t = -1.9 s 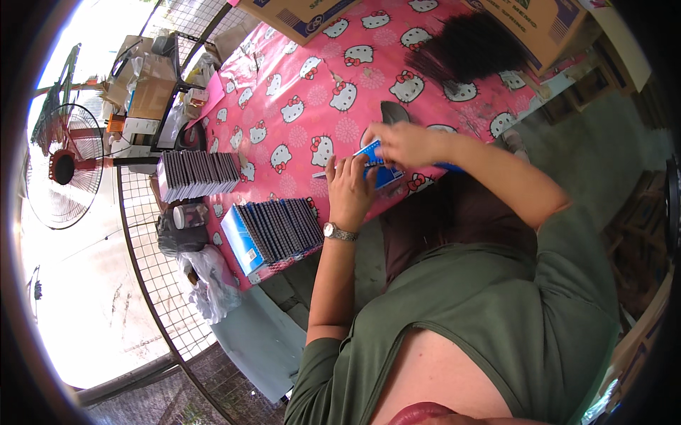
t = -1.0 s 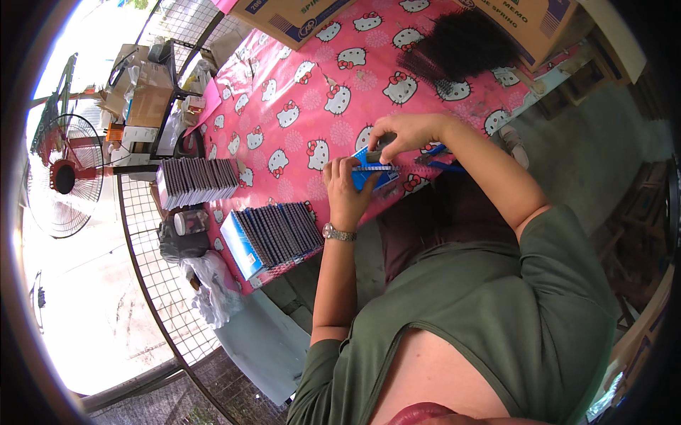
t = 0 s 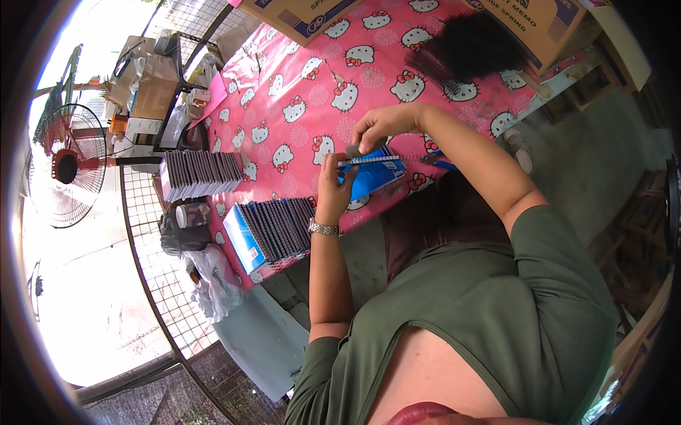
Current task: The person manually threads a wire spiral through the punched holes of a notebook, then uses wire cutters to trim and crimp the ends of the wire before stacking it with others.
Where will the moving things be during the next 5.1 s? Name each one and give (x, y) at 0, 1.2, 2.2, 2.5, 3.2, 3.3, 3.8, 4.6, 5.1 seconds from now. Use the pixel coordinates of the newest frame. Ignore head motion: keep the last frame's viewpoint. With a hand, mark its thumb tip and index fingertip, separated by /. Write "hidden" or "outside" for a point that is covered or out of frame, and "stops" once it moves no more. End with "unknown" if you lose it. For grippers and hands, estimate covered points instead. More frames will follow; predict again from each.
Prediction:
grey-green rubber pad: (363, 148) (399, 114) (362, 161) (366, 137) (400, 119) stops
blue-handled wire cutters: (438, 160) (438, 160) (438, 160) (438, 160) (362, 188) (357, 188) (346, 197) (427, 158) (433, 154)
blue pocket notebook: (371, 165) (375, 165) (372, 174) (372, 168) (367, 150) (368, 149) (341, 145) (233, 240) (240, 239)
black wire spiral: (383, 159) (379, 160) (375, 171) (372, 165) (355, 146) (355, 147) (332, 141) (251, 230) hidden
left hand: (356, 168)/(348, 159) (355, 167)/(348, 158) (362, 174)/(351, 164) (359, 170)/(351, 162) (342, 173)/(341, 167) (343, 177)/(340, 169) (331, 177)/(324, 171) (226, 265)/(219, 260) (308, 212)/(304, 201)
right hand: (362, 148)/(353, 151) (406, 123)/(402, 109) (365, 175)/(369, 159) (362, 152)/(370, 132) (377, 201)/(363, 168) (373, 198)/(359, 167) (371, 203)/(356, 174) (442, 164)/(434, 141) (440, 66)/(439, 64)

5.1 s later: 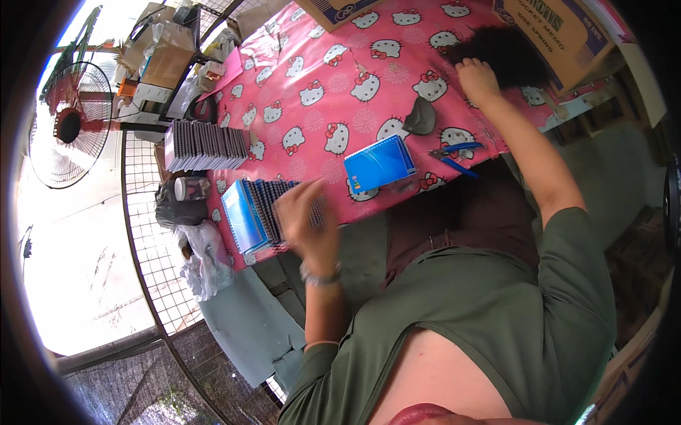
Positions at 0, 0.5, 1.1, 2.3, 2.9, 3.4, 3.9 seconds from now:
grey-green rubber pad: (419, 117) (419, 117) (419, 117) (419, 117) (419, 117) (419, 117) (380, 173)
blue pocket notebook: (377, 165) (380, 163) (370, 190) (358, 195) (359, 193) (359, 193) (354, 197)
black wire spiral: hidden (438, 78) (370, 158) (392, 175) (399, 180) (396, 181) (385, 191)
left hand: (318, 197)/(316, 186) (375, 151)/(376, 142) (357, 190)/(361, 189) (367, 194)/(362, 184) (382, 191)/(375, 177) (386, 191)/(379, 178) (378, 197)/(367, 188)
right hand: (463, 71)/(463, 69) (445, 80)/(442, 76) (371, 166)/(372, 171) (391, 179)/(380, 174) (395, 186)/(385, 169) (397, 185)/(387, 169) (397, 175)/(382, 170)

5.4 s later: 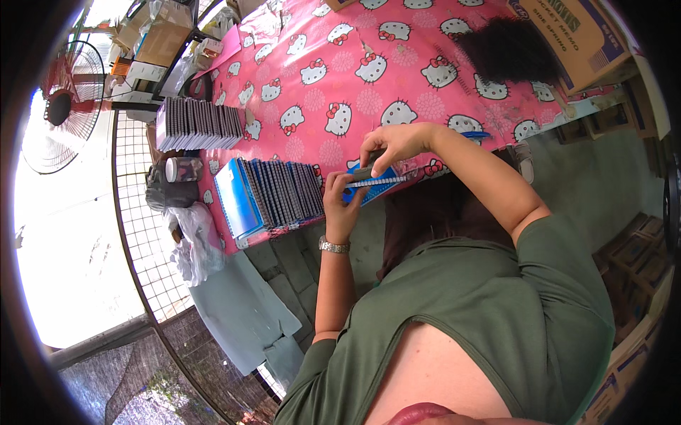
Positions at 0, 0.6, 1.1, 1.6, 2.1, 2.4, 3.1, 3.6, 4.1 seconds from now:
grey-green rubber pad: (365, 171) (373, 140) (408, 106) stops
blue-handled wire cutters: (471, 136) (471, 136) (446, 158) (368, 200) (366, 204) (374, 215) (465, 147) stops
blue pocket notebook: (372, 184) (374, 178) (374, 165) (370, 163) (369, 162) (360, 155) (232, 199) stops
blue pocket notebook: (379, 189) (379, 189) (379, 189) (379, 189) (379, 189) (379, 189) (379, 189) (366, 174) (366, 177)
black wire spiral: (379, 181) (376, 176) (367, 156) (362, 158) (362, 158) (361, 153) hidden hidden hidden
black wire spiral: hidden hidden hidden hidden hidden hidden hidden (449, 55) (399, 126)
left hand: (364, 187)/(353, 178) (366, 180)/(349, 171) (347, 177)/(344, 177) (347, 184)/(345, 180) (346, 188)/(344, 180) (340, 190)/(336, 181) (223, 191)/(211, 177) (373, 196)/(371, 182) (371, 195)/(374, 183)
right hand: (376, 174)/(361, 170) (376, 157)/(370, 140) (454, 172)/(449, 140) (386, 216)/(366, 187) (386, 216)/(365, 189) (390, 216)/(367, 194) (469, 73)/(471, 63) (464, 74)/(452, 53) (416, 138)/(401, 123)

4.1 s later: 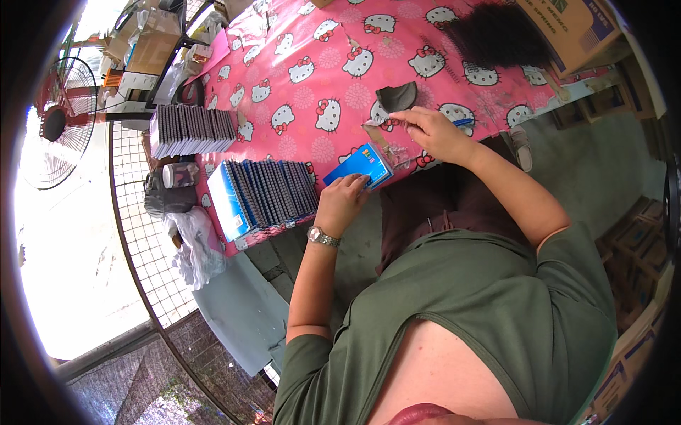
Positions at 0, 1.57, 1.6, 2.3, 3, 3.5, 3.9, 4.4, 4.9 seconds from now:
grey-green rubber pad: (397, 98) (397, 98) (397, 98) (382, 165) (378, 158) (364, 165) (358, 168) (423, 91) (423, 91)
blue-handled wire cutters: (460, 124) (460, 124) (460, 124) (460, 124) (460, 124) (460, 124) (460, 124) (434, 142) (354, 191)
blue pocket notebook: (356, 171) (350, 177) (350, 177) (355, 180) (361, 182) (362, 181) (365, 178) (358, 157) (360, 150)
black wire spiral: (387, 118) (381, 170) (381, 171) (382, 176) (380, 180) (375, 177) (376, 175) (350, 153) (352, 147)
left hand: (365, 190)/(367, 177) (371, 177)/(364, 166) (371, 177)/(364, 166) (374, 182)/(360, 169) (364, 186)/(354, 172) (354, 182)/(345, 168) (354, 178)/(344, 165) (338, 176)/(332, 171) (337, 176)/(335, 171)
right hand: (406, 129)/(390, 115) (374, 169)/(371, 151) (372, 167)/(371, 150) (391, 181)/(368, 170) (384, 177)/(370, 160) (372, 177)/(356, 168) (365, 179)/(349, 168) (438, 154)/(436, 126) (368, 198)/(355, 175)

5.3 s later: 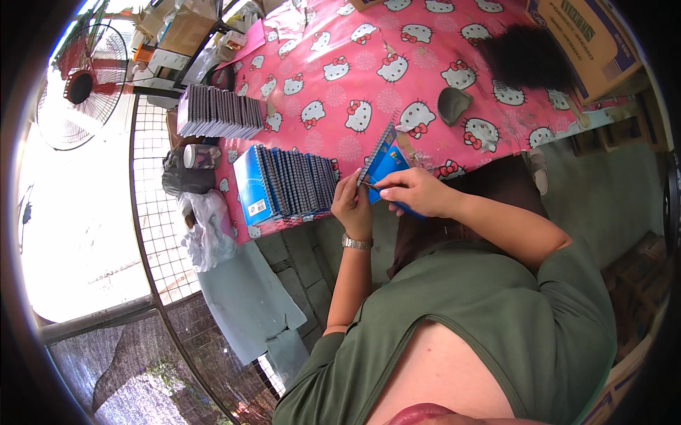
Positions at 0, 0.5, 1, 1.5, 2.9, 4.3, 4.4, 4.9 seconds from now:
grey-green rubber pad: (453, 105) (453, 105) (453, 105) (453, 105) (453, 105) (434, 118) (424, 127) (411, 157)
blue-handled wire cutters: (392, 199) (467, 153) stops
blue pocket notebook: (378, 153) (246, 186) stops
blue pocket notebook: (390, 167) (390, 167) (386, 169) (385, 170) (377, 176) (378, 179) (377, 178) (385, 176)
black wire spiral: (376, 151) (226, 193) hidden hidden hidden hidden hidden hidden
black wire spiral: hidden hidden hidden (427, 112) (416, 168) (421, 173) (420, 173) (414, 176)
left hand: (361, 181)/(357, 168) (233, 212)/(226, 207) (399, 192)/(398, 177) (395, 192)/(397, 176) (389, 178)/(385, 169) (398, 182)/(393, 172) (395, 183)/(389, 172) (396, 185)/(384, 173)
right hand: (383, 199)/(377, 195) (456, 139)/(453, 126) (501, 71)/(504, 64) (443, 125)/(433, 111) (415, 165)/(405, 163) (434, 138)/(437, 112) (418, 144)/(418, 124) (399, 165)/(394, 164)

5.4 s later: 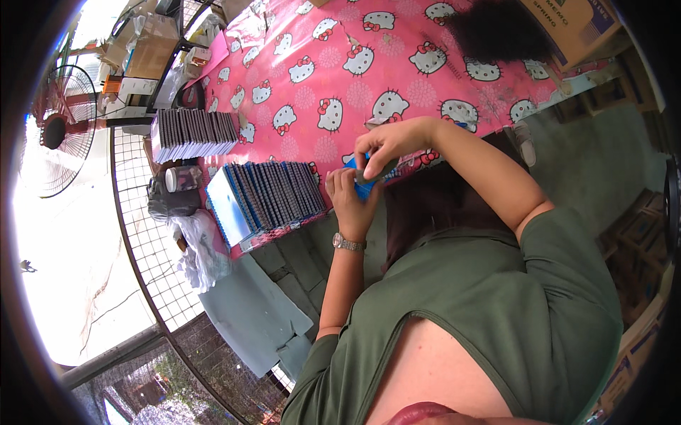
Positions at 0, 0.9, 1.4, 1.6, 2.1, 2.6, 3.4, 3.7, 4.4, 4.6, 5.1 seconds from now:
grey-green rubber pad: (375, 171) (382, 138) (391, 145) (395, 93) (366, 170) (360, 161) (379, 115) (396, 96) stops
blue-handled wire cutters: (460, 125) (460, 125) (460, 125) (460, 125) (460, 125) (460, 125) (460, 125) (434, 146) (375, 195) (401, 153) (445, 138)
blue pocket notebook: (362, 183) (379, 155) (375, 166) (372, 169) (374, 179) (368, 177) (366, 171) (359, 150) (351, 145) (273, 165) (229, 206)
black wire spiral: (392, 174) (393, 144) (395, 155) (390, 160) (381, 177) (373, 173) (370, 169) (349, 147) (351, 143) (273, 157) hidden
left hand: (380, 182)/(358, 171) (355, 168)/(357, 152) (357, 179)/(354, 170) (353, 182)/(350, 173) (364, 183)/(353, 173) (360, 181)/(347, 174) (356, 176)/(345, 168) (340, 173)/(334, 168) (340, 179)/(332, 166) (251, 203)/(240, 194) (216, 190)/(202, 171)
right hand: (363, 174)/(369, 170) (368, 141)/(365, 147) (418, 154)/(395, 142) (406, 117)/(401, 101) (374, 171)/(373, 166) (361, 167)/(369, 159) (382, 128)/(374, 115) (438, 157)/(435, 131) (367, 203)/(361, 189) (412, 168)/(400, 140) (448, 60)/(451, 47)

